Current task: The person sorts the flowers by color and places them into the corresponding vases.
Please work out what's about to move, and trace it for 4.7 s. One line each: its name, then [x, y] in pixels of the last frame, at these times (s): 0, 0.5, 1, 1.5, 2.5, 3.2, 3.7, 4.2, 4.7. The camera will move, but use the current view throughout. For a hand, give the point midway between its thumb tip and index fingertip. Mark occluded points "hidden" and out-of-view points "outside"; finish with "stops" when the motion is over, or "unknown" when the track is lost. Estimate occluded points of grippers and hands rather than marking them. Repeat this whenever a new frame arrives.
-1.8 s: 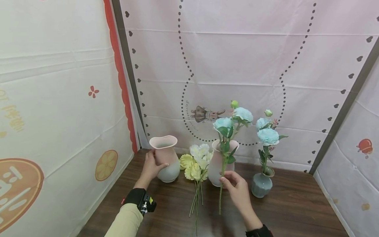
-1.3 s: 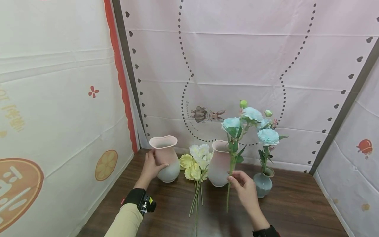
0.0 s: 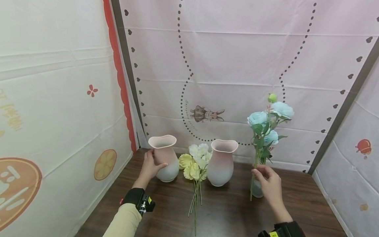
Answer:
light blue rose stem with two large blooms: [263, 132] [274, 129] [282, 124] [288, 120] [289, 119] [289, 119] [287, 121] [283, 130] [292, 156]
right hand: [245, 167] [254, 163] [261, 157] [265, 151] [268, 148] [269, 148] [268, 149] [265, 155] [265, 168]

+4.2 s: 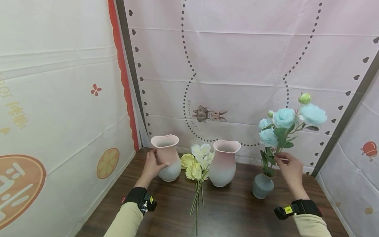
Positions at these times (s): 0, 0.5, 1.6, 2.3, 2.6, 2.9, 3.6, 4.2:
light blue rose stem with two large blooms: [287, 131] [295, 157] [296, 162] stops
right hand: [268, 156] [268, 169] [269, 173] [268, 176] [266, 178] [262, 179] [247, 181] [238, 182]

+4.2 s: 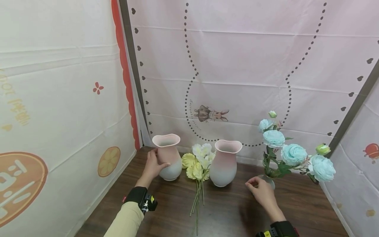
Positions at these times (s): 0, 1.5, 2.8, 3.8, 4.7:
right hand: [239, 183] [223, 186] [205, 190] [200, 188] [196, 186]

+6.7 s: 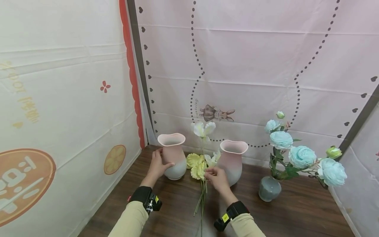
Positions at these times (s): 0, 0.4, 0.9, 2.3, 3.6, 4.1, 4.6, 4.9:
white flower with thin stem: [204, 131] [203, 120] [210, 107] [239, 80] [230, 89] [213, 108] stops
right hand: [197, 172] [199, 163] [205, 151] [226, 130] [227, 136] [220, 139] [219, 134] [215, 131]

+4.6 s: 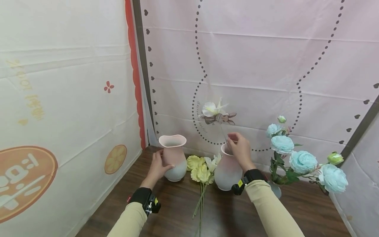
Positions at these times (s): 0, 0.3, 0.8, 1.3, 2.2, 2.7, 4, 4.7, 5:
white flower with thin stem: [214, 111] [214, 110] [214, 109] [218, 111] [224, 143] stops
right hand: [220, 136] [217, 133] [218, 134] [221, 136] [229, 142] [233, 147] [218, 167] [209, 178] [207, 182]

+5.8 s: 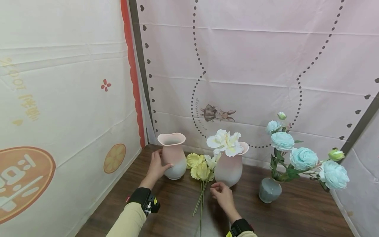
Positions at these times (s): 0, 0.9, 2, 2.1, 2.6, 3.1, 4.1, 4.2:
white flower with thin stem: [211, 161] [211, 161] [211, 161] [211, 161] [211, 161] [211, 160] [214, 152] [214, 150]
right hand: [204, 187] [198, 185] [196, 187] [196, 187] [198, 186] [198, 186] [196, 181] [196, 180]

